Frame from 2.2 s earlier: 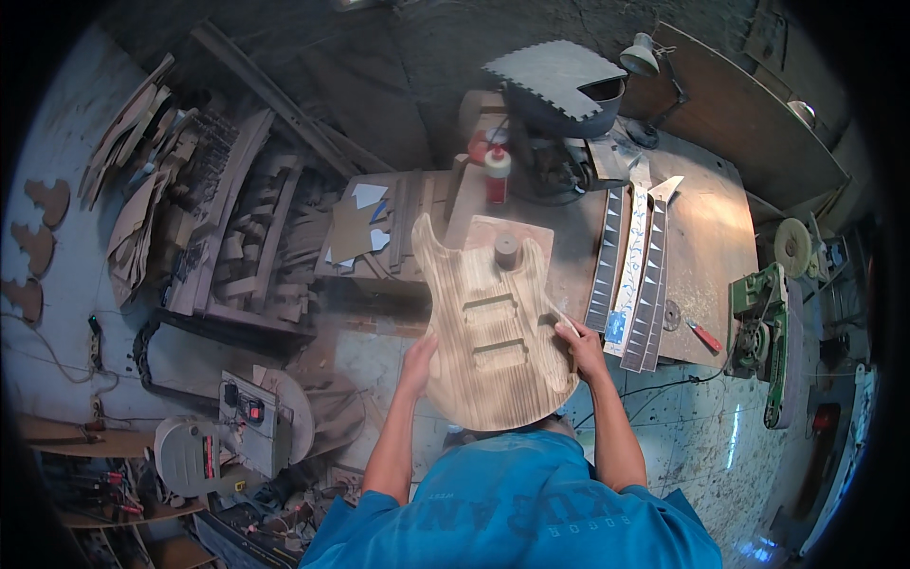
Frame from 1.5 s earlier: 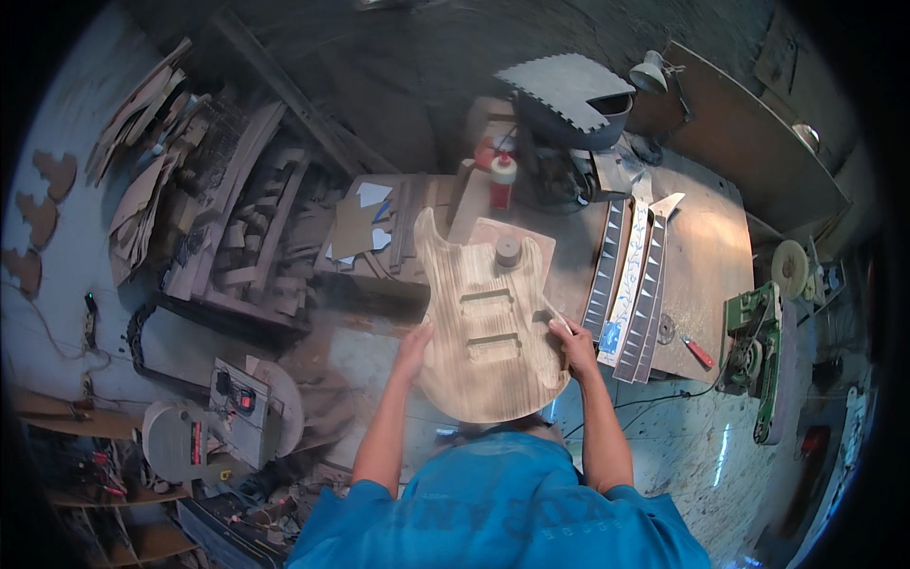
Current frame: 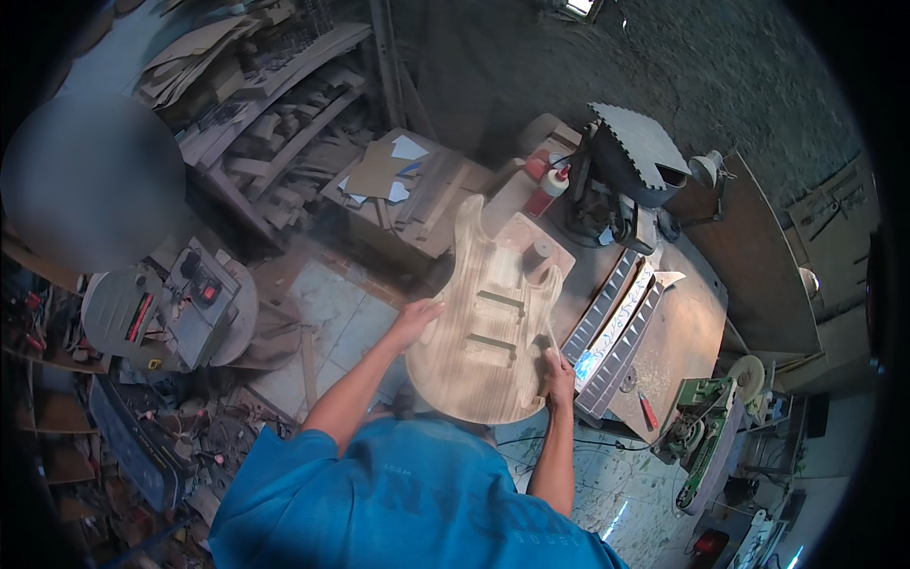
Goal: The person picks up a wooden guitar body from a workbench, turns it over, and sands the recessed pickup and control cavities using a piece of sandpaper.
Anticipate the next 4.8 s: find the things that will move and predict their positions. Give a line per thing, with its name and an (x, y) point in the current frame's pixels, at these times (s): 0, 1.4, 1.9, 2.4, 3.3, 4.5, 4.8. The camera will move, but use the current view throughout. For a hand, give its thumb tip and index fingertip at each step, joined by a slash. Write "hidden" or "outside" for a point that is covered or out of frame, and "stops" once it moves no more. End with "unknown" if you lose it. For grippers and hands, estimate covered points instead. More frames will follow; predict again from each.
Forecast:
wooden guitar body: (486, 324) (469, 354) (467, 357) (488, 370) (487, 355) (470, 337) (476, 330)
left hand: (441, 306)/(444, 306) (420, 313)/(438, 315) (420, 311)/(439, 314) (436, 318)/(457, 307) (438, 314)/(453, 312) (442, 292)/(426, 301) (447, 287)/(431, 298)
right hand: (548, 351)/(545, 345) (505, 442)/(544, 421) (507, 441)/(543, 420) (524, 340)/(525, 300) (586, 396)/(547, 373) (521, 390)/(509, 382) (526, 385)/(514, 376)

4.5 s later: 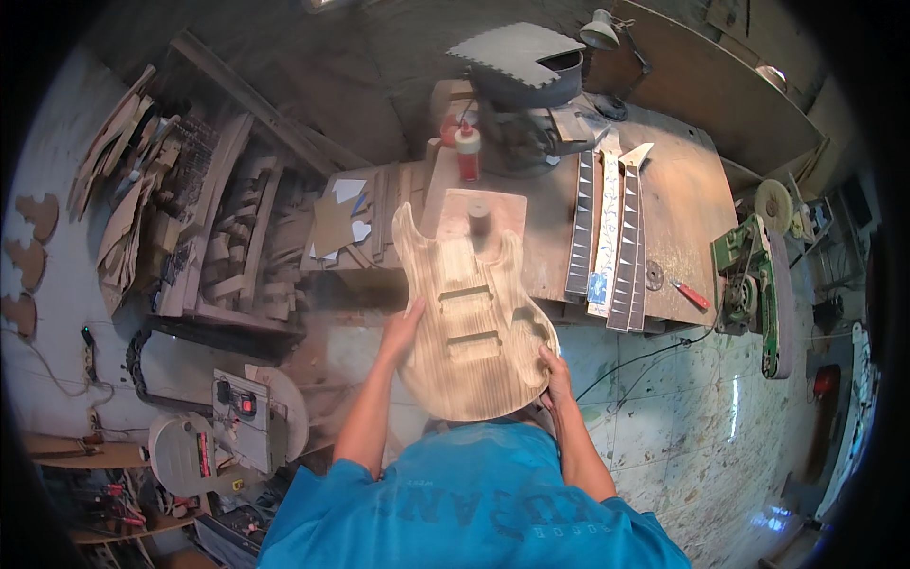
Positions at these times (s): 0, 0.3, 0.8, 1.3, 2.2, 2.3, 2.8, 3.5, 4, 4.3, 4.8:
wooden guitar body: (471, 324) (474, 315) (474, 311) (472, 296) (470, 294) (471, 295) (472, 304) (478, 320) (420, 387) (417, 385) (440, 408)
left hand: (422, 301)/(419, 314) (424, 293)/(422, 309) (424, 287)/(425, 305) (422, 274)/(422, 294) (425, 270)/(422, 287) (426, 271)/(422, 288) (427, 280)/(423, 294) (430, 290)/(426, 303) (362, 336)/(379, 326) (354, 315)/(364, 319) (313, 319)/(371, 359)
right hand: (542, 347)/(531, 344) (546, 339)/(534, 336) (548, 331)/(534, 328) (547, 314)/(533, 311) (542, 318)/(533, 312) (543, 319)/(534, 313) (544, 332)/(536, 324) (547, 359)/(540, 345) (498, 455)/(477, 440) (494, 460)/(470, 454) (534, 452)/(575, 420)

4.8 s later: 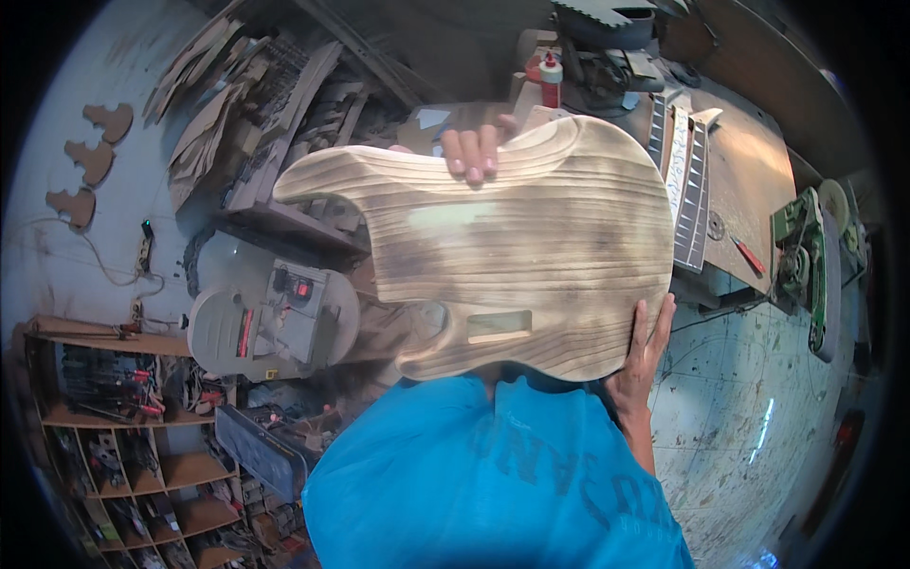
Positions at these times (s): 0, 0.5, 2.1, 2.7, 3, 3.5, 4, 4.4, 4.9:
wooden guitar body: (512, 249) (560, 246) (578, 256) (601, 355) (601, 364) (606, 372) (610, 376) (626, 360) (570, 251)
left hand: (407, 148)/(459, 173) (461, 137)/(515, 164) (597, 125)/(609, 171) (648, 229)/(666, 258) (647, 240)/(662, 265) (659, 280)/(665, 296) (664, 302)/(666, 300) (675, 297)/(675, 281) (573, 133)/(599, 154)
right hand: (591, 344)/(639, 300) (609, 354)/(656, 314) (554, 385)/(594, 381) (581, 464)/(598, 440) (583, 468)/(598, 443) (589, 469)/(600, 442) (594, 463)/(602, 435) (606, 447)/(616, 422) (528, 363)/(544, 364)

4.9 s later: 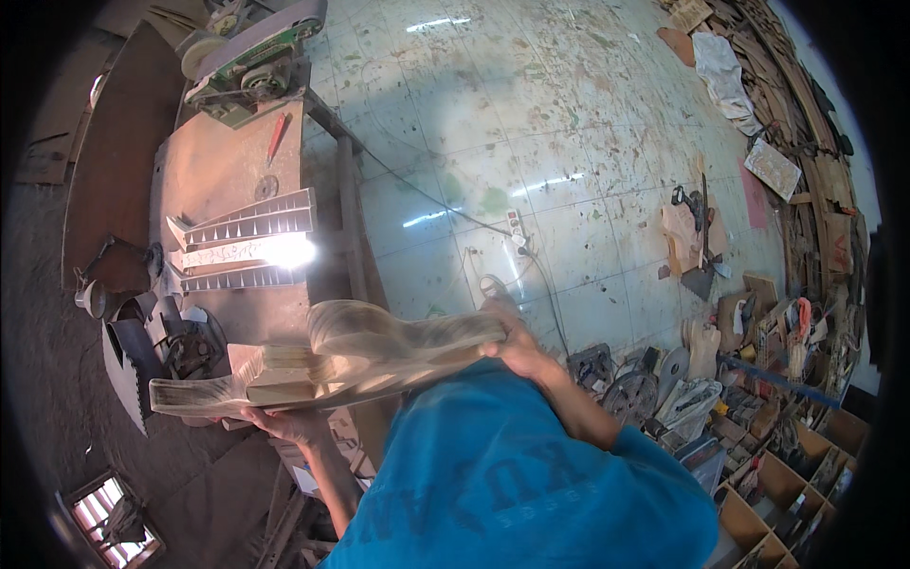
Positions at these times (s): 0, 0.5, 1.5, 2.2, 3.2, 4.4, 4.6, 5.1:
wooden guitar body: (348, 363) (348, 352) (336, 337) (341, 353) (386, 268) (386, 276) (414, 263) (450, 167)
left hand: (240, 405)/(248, 365) (238, 387)/(259, 348) (220, 371)/(240, 336) (243, 382)/(261, 340) (284, 248)/(330, 244) (382, 265)/(389, 298) (404, 256)/(402, 288) (436, 165)/(434, 201)
right hand: (478, 347)/(472, 322) (486, 357)/(485, 326) (469, 344)/(468, 312) (486, 360)/(492, 330) (533, 246)/(514, 263) (511, 245)/(523, 248) (520, 251)/(526, 254) (542, 238)/(544, 243)

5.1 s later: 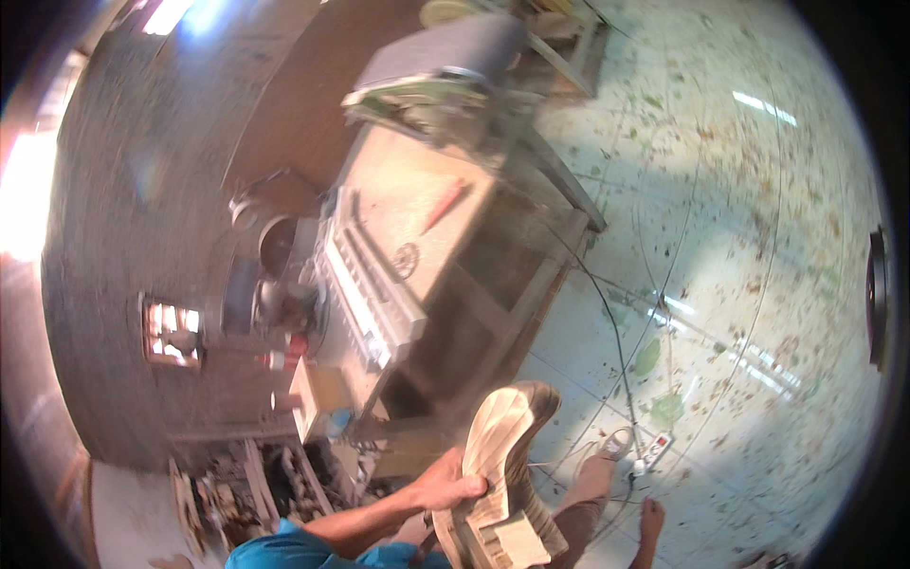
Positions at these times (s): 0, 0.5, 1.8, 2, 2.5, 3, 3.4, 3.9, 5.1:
wooden guitar body: (500, 491) (399, 443) (407, 121) (419, 115) (399, 97) (409, 100) (409, 100) (409, 100) (424, 97)
round sandpaper disc: (405, 260) (405, 260) (405, 260) (405, 260) (405, 260) (401, 262) hidden hidden (393, 10)
left hand: (479, 484)/(501, 462) (310, 375)/(355, 377) (356, 80)/(369, 96) (364, 72)/(370, 89) (319, 171)/(337, 172) (422, 266)/(415, 259) (474, 239)/(466, 219) (463, 256)/(460, 242) (432, 32)/(430, 21)
right hand: (646, 497)/(647, 498) (543, 528)/(538, 477) (383, 178)/(438, 159) (390, 173)/(437, 156) (385, 152)/(436, 138) (422, 149)/(427, 167) (505, 269)/(512, 285) (468, 278)/(493, 275) (456, 48)/(461, 19)

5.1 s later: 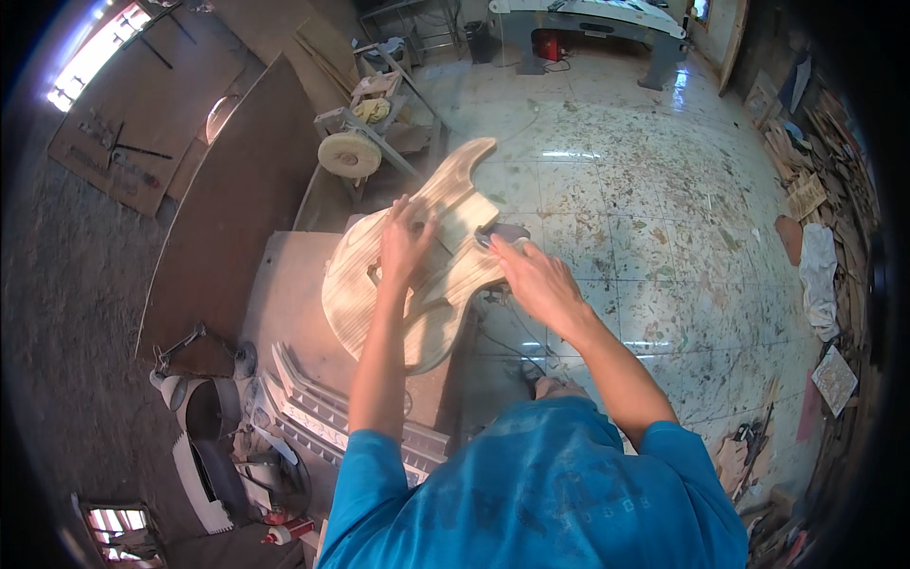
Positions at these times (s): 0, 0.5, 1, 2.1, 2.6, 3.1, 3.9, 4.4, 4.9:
right hand: (507, 264)/(500, 236) (506, 257)/(498, 236) (508, 258)/(499, 238) (509, 246)/(504, 230) stops

